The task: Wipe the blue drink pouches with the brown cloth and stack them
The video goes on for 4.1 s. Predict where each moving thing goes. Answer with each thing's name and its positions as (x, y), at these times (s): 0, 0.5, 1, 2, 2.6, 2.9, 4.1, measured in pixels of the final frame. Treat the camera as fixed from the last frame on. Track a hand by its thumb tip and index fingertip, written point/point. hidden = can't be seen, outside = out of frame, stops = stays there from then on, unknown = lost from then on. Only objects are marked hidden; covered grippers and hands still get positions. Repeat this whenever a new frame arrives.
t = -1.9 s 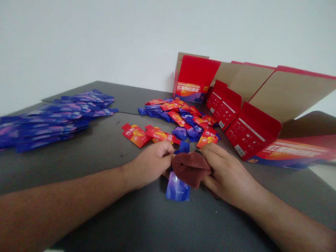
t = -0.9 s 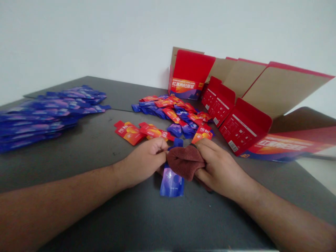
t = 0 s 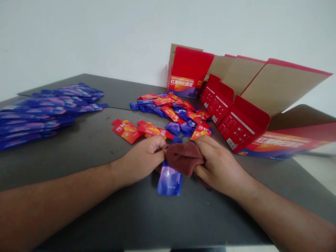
brown cloth: (184, 158) (184, 155) (183, 159) (180, 167) (176, 180) (178, 172) (175, 189)
blue drink pouch: (171, 176) (170, 174) (170, 175) (167, 180) (171, 155) (172, 152) (170, 159)
right hand: (194, 161)/(191, 158) (193, 159)/(191, 156) (193, 160)/(190, 158) (189, 167)/(184, 161) (184, 175)/(178, 168) (187, 170)/(182, 163) (183, 181)/(174, 173)

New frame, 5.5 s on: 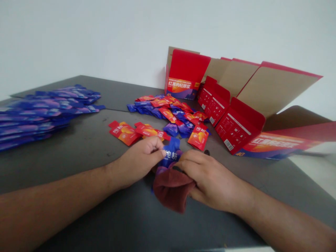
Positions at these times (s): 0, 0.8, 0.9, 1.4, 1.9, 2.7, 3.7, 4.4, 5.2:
brown cloth: (173, 188) (195, 159) (208, 151) (197, 177) (199, 156) (179, 166) (186, 153) (176, 173) (175, 175)
blue drink pouch: (168, 159) (167, 165) (167, 162) (149, 186) (170, 169) (162, 181) (166, 176) (159, 182) (157, 184)
left hand: (167, 151)/(162, 155) (168, 147)/(162, 150) (166, 144)/(163, 145) (174, 166)/(174, 169) (169, 148)/(163, 158) (170, 155)/(164, 160) (171, 156)/(164, 161) (169, 153)/(162, 158) (169, 153)/(163, 158)
right hand: (182, 179)/(174, 173) (186, 169)/(186, 168) (205, 154)/(196, 143) (183, 185)/(172, 164) (195, 158)/(189, 153) (188, 169)/(184, 166) (192, 160)/(191, 157) (186, 175)/(183, 172) (187, 174)/(184, 171)

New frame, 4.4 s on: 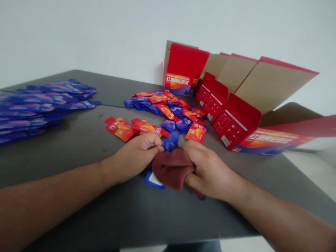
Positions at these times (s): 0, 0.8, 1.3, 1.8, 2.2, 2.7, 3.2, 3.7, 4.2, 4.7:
brown cloth: (172, 168) (171, 169) (164, 188) (173, 161) (185, 141) (175, 160) (164, 189) (173, 163) (182, 145) (179, 152)
blue drink pouch: (155, 177) (153, 178) (164, 155) (158, 172) (163, 164) (159, 173) (163, 156) (157, 172) (162, 166) (160, 169)
right hand: (182, 169)/(179, 167) (183, 168)/(181, 165) (178, 178)/(172, 174) (182, 164)/(180, 161) (189, 149)/(189, 145) (184, 163)/(182, 160) (177, 179)/(170, 174) (182, 165)/(180, 162) (187, 151)/(188, 149) (187, 157)/(186, 154)

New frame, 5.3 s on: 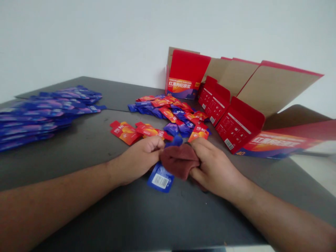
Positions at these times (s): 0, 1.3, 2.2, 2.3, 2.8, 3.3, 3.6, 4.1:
brown cloth: (179, 160) (184, 150) (172, 183) (171, 194) (174, 178) (183, 153) (173, 182) (170, 192)
blue drink pouch: (162, 175) (164, 170) (167, 157) (166, 161) (169, 155) (164, 172) (167, 157) (166, 160)
right hand: (188, 163)/(184, 159) (192, 156)/(191, 154) (183, 177)/(177, 173) (181, 182)/(173, 177) (185, 175)/(181, 172) (190, 159)/(191, 157) (184, 176)/(178, 172) (180, 181)/(173, 175)

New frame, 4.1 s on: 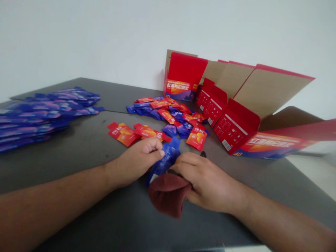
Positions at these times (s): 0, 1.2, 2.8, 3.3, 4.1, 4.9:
brown cloth: (169, 194) (194, 145) (188, 152) (189, 149) (211, 128) (213, 130)
blue drink pouch: (164, 162) (145, 143) (8, 138) hidden hidden hidden
blue drink pouch: (170, 130) (170, 130) (170, 130) (170, 130) (170, 130) (181, 131)
left hand: (165, 151)/(160, 157) (144, 130)/(137, 133) (19, 131)/(23, 132) (85, 131)/(91, 128) (170, 125)/(162, 125) (177, 138)/(173, 129)
right hand: (178, 183)/(171, 177) (190, 147)/(190, 138) (186, 155)/(185, 150) (187, 152)/(186, 146) (206, 127)/(207, 125) (209, 128)/(208, 122)

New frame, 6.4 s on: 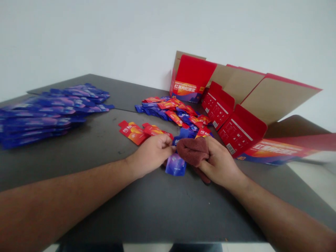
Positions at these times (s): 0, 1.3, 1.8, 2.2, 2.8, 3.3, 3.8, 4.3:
brown cloth: (193, 151) (192, 146) (191, 147) (184, 161) (187, 154) (181, 172) (179, 182) (181, 170)
blue drink pouch: (177, 158) (177, 164) (176, 166) (173, 171) (174, 169) (178, 151) (176, 154) (178, 150)
left hand: (179, 147)/(174, 151) (180, 153)/(173, 151) stops
right hand: (195, 156)/(196, 153) (198, 152)/(196, 149) (197, 152)/(196, 149) (195, 160)/(189, 156) (197, 157)/(195, 154) (193, 167)/(188, 164) (192, 174)/(187, 172) (193, 170)/(189, 167)

